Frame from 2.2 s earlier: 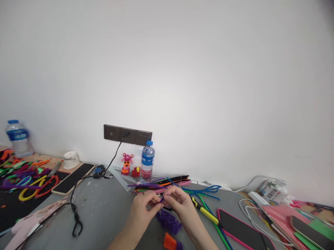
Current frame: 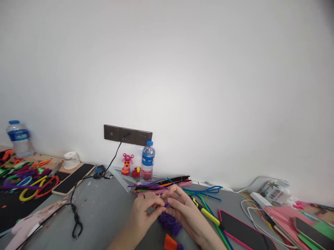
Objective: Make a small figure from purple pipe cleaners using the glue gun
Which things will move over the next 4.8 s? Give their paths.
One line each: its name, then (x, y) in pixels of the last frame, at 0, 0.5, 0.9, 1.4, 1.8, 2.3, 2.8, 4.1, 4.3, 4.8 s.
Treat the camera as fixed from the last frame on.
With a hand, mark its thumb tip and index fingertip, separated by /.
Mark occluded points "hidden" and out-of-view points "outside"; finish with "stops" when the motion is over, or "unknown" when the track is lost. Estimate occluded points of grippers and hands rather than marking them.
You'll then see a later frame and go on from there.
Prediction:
folded purple pipe cleaner piece: (166, 206) (173, 225) (174, 222) (163, 201) (162, 202) (162, 201) (163, 201) (158, 214) (159, 218) (161, 210)
folded purple pipe cleaner piece: hidden hidden hidden hidden hidden hidden hidden (173, 211) (176, 209) (174, 204)
left hand: (165, 205)/(164, 210) (171, 227)/(177, 230) (169, 219)/(172, 226) (159, 198)/(160, 205) (160, 198)/(157, 204) (159, 199)/(160, 202) (157, 201)/(158, 204) (158, 220)/(163, 220) (159, 223)/(164, 221) (158, 212)/(163, 212)
right hand: (170, 198)/(172, 196) (177, 230)/(159, 198) (173, 221)/(159, 199) (166, 199)/(165, 200) (165, 201)/(165, 202) (165, 199)/(165, 203) (168, 206)/(166, 207) (181, 217)/(170, 213) (184, 217)/(172, 213) (179, 210)/(170, 207)

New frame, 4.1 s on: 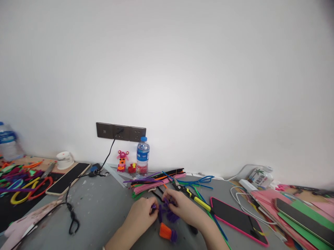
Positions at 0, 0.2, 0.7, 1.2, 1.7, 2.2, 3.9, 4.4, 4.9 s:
pale pink hot glue gun: (21, 227) (21, 227) (21, 227) (21, 227) (21, 227) (21, 227) hidden hidden (173, 168)
folded purple pipe cleaner piece: (154, 206) (155, 210) (156, 202) (151, 200) (152, 202) (154, 201) hidden hidden (144, 187)
folded purple pipe cleaner piece: (168, 202) (170, 200) (168, 195) (172, 188) (160, 197) (154, 210) stops
left hand: (153, 212)/(159, 211) (155, 214)/(160, 212) (153, 205)/(158, 204) (152, 187)/(158, 191) (155, 188)/(165, 191) (159, 207)/(162, 193) (145, 181)/(145, 193) (155, 192)/(152, 202) (153, 188)/(151, 177)
right hand: (175, 207)/(165, 204) (178, 207)/(167, 204) (173, 201)/(164, 198) (166, 187)/(168, 190) (161, 190)/(161, 190) (165, 190)/(163, 188) unknown

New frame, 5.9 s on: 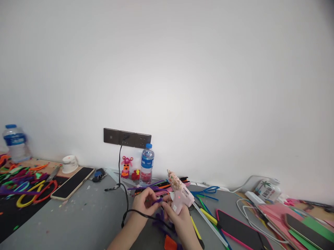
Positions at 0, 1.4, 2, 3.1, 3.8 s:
pale pink hot glue gun: (181, 194) (182, 192) (172, 194) stops
folded purple pipe cleaner piece: (159, 201) (149, 187) stops
left hand: (157, 204)/(155, 202) (148, 185)/(146, 188) stops
right hand: (162, 199)/(162, 200) (170, 199)/(168, 194) (170, 201)/(162, 204) (167, 203)/(162, 210) (169, 201)/(162, 208)

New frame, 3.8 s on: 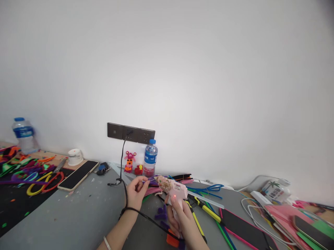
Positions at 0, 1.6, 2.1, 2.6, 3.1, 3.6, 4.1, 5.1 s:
pale pink hot glue gun: (176, 190) (57, 228) (68, 219) (78, 225) (78, 225) (78, 225) hidden hidden
folded purple pipe cleaner piece: (152, 181) (161, 187) (162, 189) (159, 186) (156, 182) (159, 186) (163, 190) (166, 199)
folded purple pipe cleaner piece: (161, 212) (161, 212) (161, 212) (161, 212) (161, 212) (165, 209) (177, 192) (176, 196)
left hand: (150, 180)/(147, 182) (161, 190)/(158, 191) (161, 191)/(157, 192) unknown
right hand: (172, 196)/(165, 202) (87, 220)/(77, 207) (85, 222)/(84, 208) (158, 190)/(157, 204) (168, 211)/(163, 213) (169, 212)/(166, 212) (177, 195)/(177, 198) (175, 194)/(180, 199)

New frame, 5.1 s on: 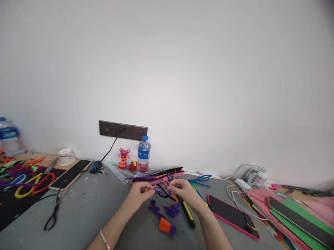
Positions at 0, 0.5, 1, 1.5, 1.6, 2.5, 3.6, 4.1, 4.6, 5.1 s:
folded purple pipe cleaner piece: (158, 192) (158, 198) (159, 198) (158, 198) (158, 198) (158, 199) (158, 200) (155, 183) stops
folded purple pipe cleaner piece: (166, 187) (164, 196) (163, 201) (162, 202) (162, 201) (161, 202) (161, 203) (158, 182) stops
left hand: (157, 190)/(153, 193) (158, 197)/(154, 201) (158, 199)/(155, 202) (158, 199)/(155, 202) (158, 199)/(155, 202) (157, 199)/(155, 203) (156, 200)/(155, 202) (153, 182)/(150, 186) stops
right hand: (166, 186)/(171, 190) (166, 196)/(166, 200) (165, 198)/(162, 201) (164, 199)/(162, 202) (163, 199)/(162, 202) (164, 201)/(162, 204) (164, 200)/(163, 204) (162, 187)/(160, 179) (160, 185)/(158, 184) (160, 185)/(158, 184)

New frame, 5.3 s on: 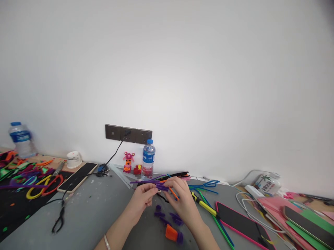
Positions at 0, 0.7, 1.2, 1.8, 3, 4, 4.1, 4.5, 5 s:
folded purple pipe cleaner piece: (161, 187) (161, 193) (160, 195) (160, 195) (161, 194) (160, 194) (161, 194) (160, 193) (162, 191)
left hand: (160, 187)/(156, 191) (157, 198)/(161, 190) (155, 196)/(158, 194) (153, 197)/(157, 194) (153, 198)/(156, 192) (154, 195)/(157, 193) (154, 196)/(157, 193) (153, 195)/(157, 193) (157, 193)/(157, 185)
right hand: (166, 189)/(165, 189) (169, 195)/(165, 192) (169, 198)/(164, 195) (170, 198)/(165, 196) (170, 196)/(165, 195) (169, 196)/(166, 195) (169, 196)/(166, 196) (168, 195)/(165, 195) (169, 193)/(167, 193)

